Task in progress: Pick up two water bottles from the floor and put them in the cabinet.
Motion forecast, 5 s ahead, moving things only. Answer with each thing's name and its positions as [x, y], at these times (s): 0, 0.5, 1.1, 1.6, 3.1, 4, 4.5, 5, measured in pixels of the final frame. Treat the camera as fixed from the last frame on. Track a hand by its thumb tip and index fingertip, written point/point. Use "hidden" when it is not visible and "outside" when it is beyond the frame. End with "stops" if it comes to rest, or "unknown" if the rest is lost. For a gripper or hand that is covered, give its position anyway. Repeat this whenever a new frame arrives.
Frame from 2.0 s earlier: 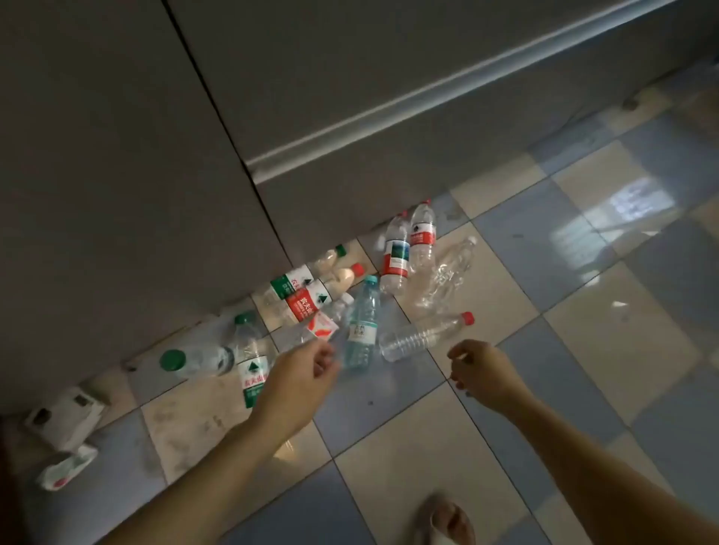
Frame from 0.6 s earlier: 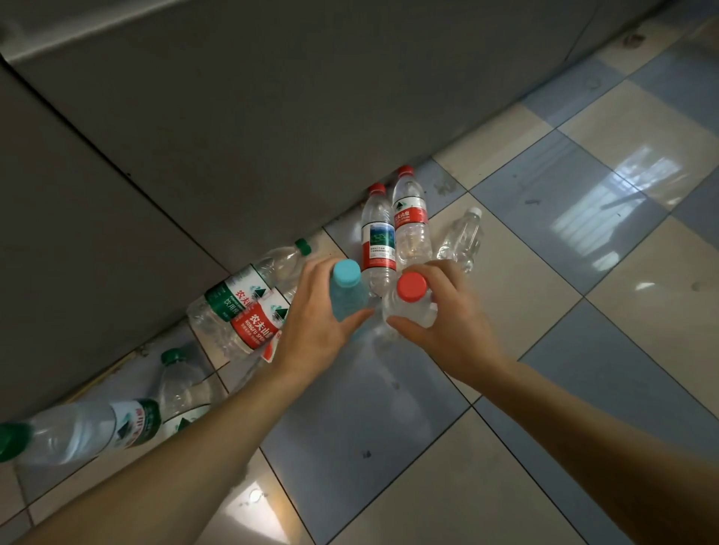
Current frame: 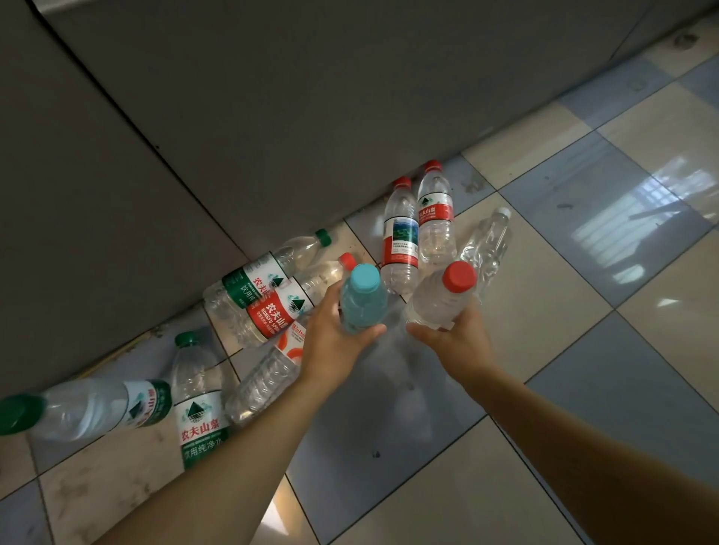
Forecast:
blue-tinted bottle with blue cap: [363, 301] [351, 284] hidden hidden hidden hidden hidden hidden
left hand: [387, 327]/[355, 278] [383, 313]/[352, 274] unknown
right hand: [408, 328]/[430, 293] [412, 317]/[436, 279] unknown

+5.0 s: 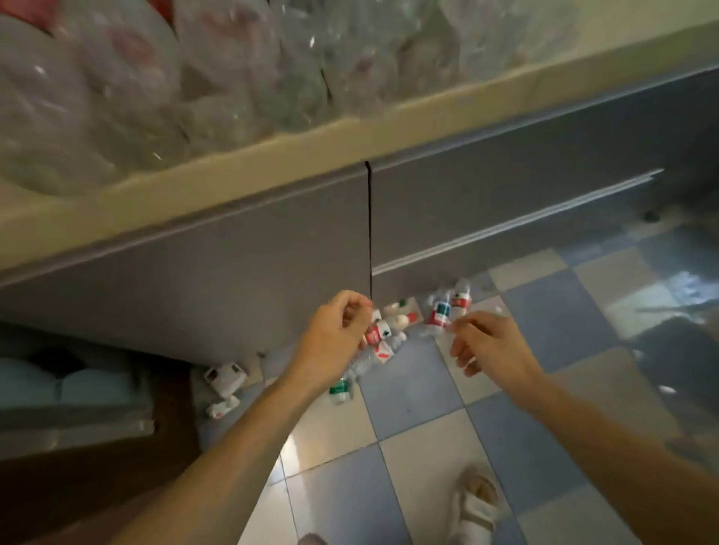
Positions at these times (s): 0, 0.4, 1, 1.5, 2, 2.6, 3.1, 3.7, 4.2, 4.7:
bottle with green cap and green-white label: [339, 384] [339, 384] [342, 377] [342, 375] [353, 357] [356, 363] [354, 360] [334, 355] hidden hidden
white-capped bottle with red-white Wahaha label: [380, 354] [380, 354] [380, 354] [379, 360] [387, 346] [392, 344] [391, 347] [391, 331] hidden hidden
left hand: [366, 308]/[374, 310] [336, 379]/[333, 382] [351, 380]/[329, 379] [349, 379]/[340, 376] [366, 362]/[345, 350] [369, 368]/[350, 353] [367, 367]/[350, 352] [357, 367]/[335, 348] unknown
right hand: [460, 329]/[451, 338] [416, 357]/[413, 360] [380, 359]/[393, 360] [375, 349]/[388, 345] [380, 355]/[385, 332] [386, 362]/[389, 337] [384, 365]/[386, 343] [380, 369]/[379, 331] unknown

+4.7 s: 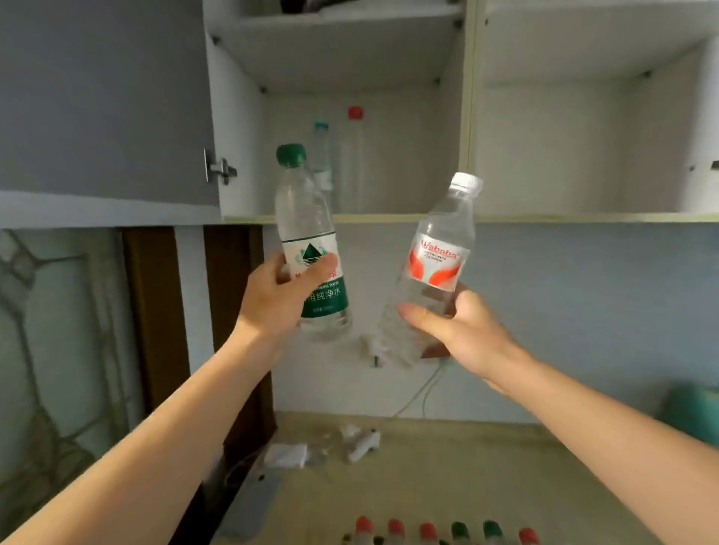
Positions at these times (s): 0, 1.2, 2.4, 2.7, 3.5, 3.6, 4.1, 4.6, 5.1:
bottle with green cap and green-white label: [311, 244] [323, 160] stops
white-capped bottle with red-white Wahaha label: [433, 270] [354, 157] [348, 156] stops
left hand: [332, 258]/[317, 252] [332, 163]/[322, 166] [339, 258]/[354, 289] [396, 471]/[399, 538] outside outside outside outside outside
right hand: [400, 306]/[408, 295] [340, 174]/[349, 174] [454, 291]/[445, 320] [505, 516]/outside outside outside outside outside outside

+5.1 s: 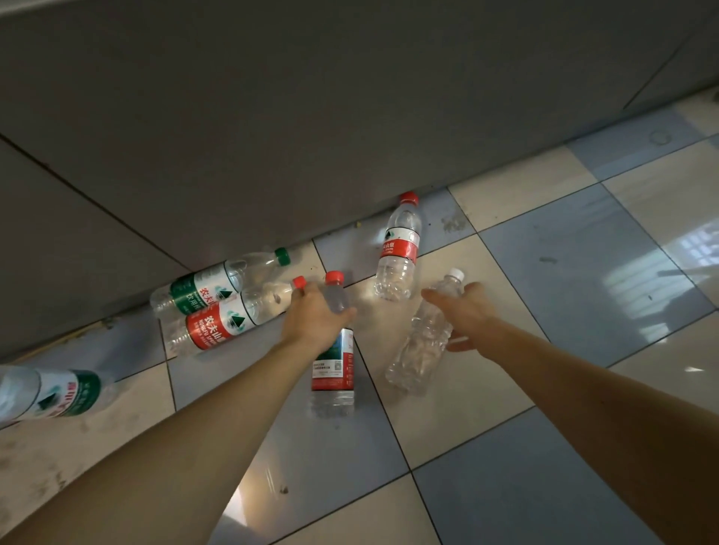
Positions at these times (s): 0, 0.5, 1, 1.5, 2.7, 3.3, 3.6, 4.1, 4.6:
red-capped bottle with landscape picture label: [334, 348] [345, 311] [361, 283] [360, 286] hidden hidden hidden hidden hidden
unlabeled clear bottle with white cap: [427, 331] [428, 287] [440, 273] [446, 277] hidden hidden hidden hidden hidden
left hand: [356, 306]/[322, 289] [367, 278]/[349, 259] [385, 293]/[360, 251] [387, 317]/[359, 278] unknown
right hand: [422, 290]/[452, 296] [426, 283]/[454, 259] [422, 305]/[457, 257] [419, 324]/[436, 273] unknown

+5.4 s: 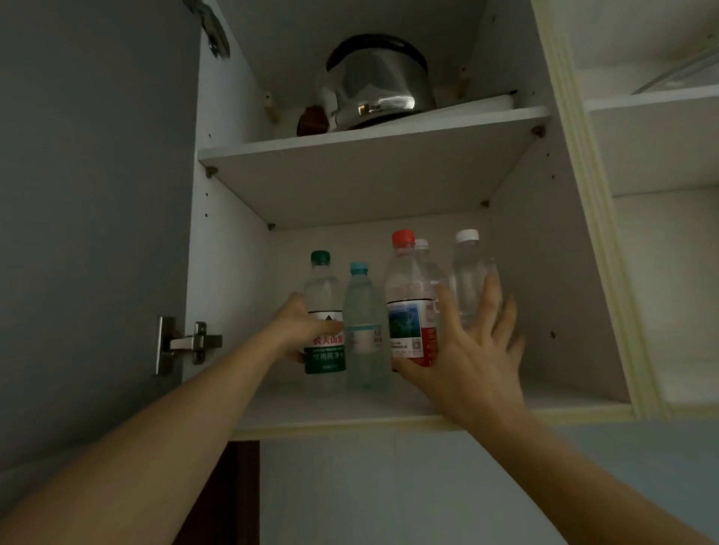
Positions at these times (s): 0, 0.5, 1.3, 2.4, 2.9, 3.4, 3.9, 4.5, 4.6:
blue-tinted bottle with blue cap: [363, 328] [363, 328] [363, 328] [327, 332] [325, 332] [318, 332] [316, 324] stops
bottle with green cap and green-white label: [324, 325] [295, 330] [287, 332] [284, 326] stops
red-capped bottle with landscape picture label: [412, 318] [412, 318] [412, 318] [412, 318] [412, 318] [412, 318] [412, 318] [372, 321] [361, 323]
left hand: [343, 327]/[325, 312] [321, 336]/[281, 281] [303, 364]/[301, 298] [342, 339]/[317, 292] [334, 374]/[338, 311] [322, 375]/[327, 310] [423, 281]/[396, 275] [391, 341]/[371, 307] [379, 344]/[368, 314]
right hand: [387, 355]/[445, 275] [400, 358]/[456, 277] [404, 358]/[455, 280] [404, 357]/[491, 283] [409, 356]/[490, 279] [409, 358]/[489, 280] [472, 329]/[494, 301] [464, 338]/[492, 303] [464, 338]/[492, 301]

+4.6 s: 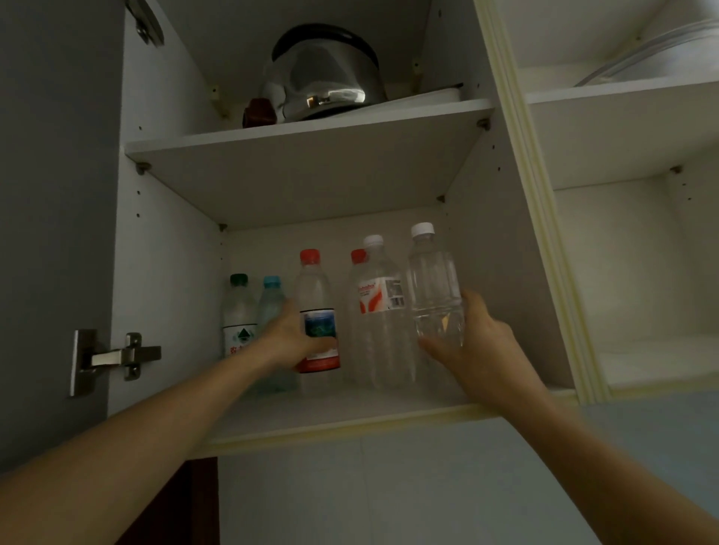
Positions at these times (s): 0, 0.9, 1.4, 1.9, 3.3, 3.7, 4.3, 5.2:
unlabeled ribbed bottle with red cap: [361, 318] [361, 318] [361, 318] [349, 319] [338, 322] stops
unlabeled clear bottle with white cap: [436, 309] [438, 308] [444, 307] [449, 304] [449, 304] [449, 304] [428, 310] [406, 313]
left hand: [337, 344]/[326, 314] [313, 375]/[323, 309] [366, 331]/[365, 291] [370, 332]/[364, 312] [350, 362]/[341, 279] [364, 352]/[357, 279] [368, 357]/[373, 295] [361, 346]/[366, 300]
right hand: [419, 334]/[447, 294] [421, 333]/[450, 291] [429, 336]/[443, 317] [384, 313]/[418, 259] [376, 345]/[382, 323] [389, 267]/[395, 246] [415, 341]/[446, 289] [394, 331]/[418, 300]

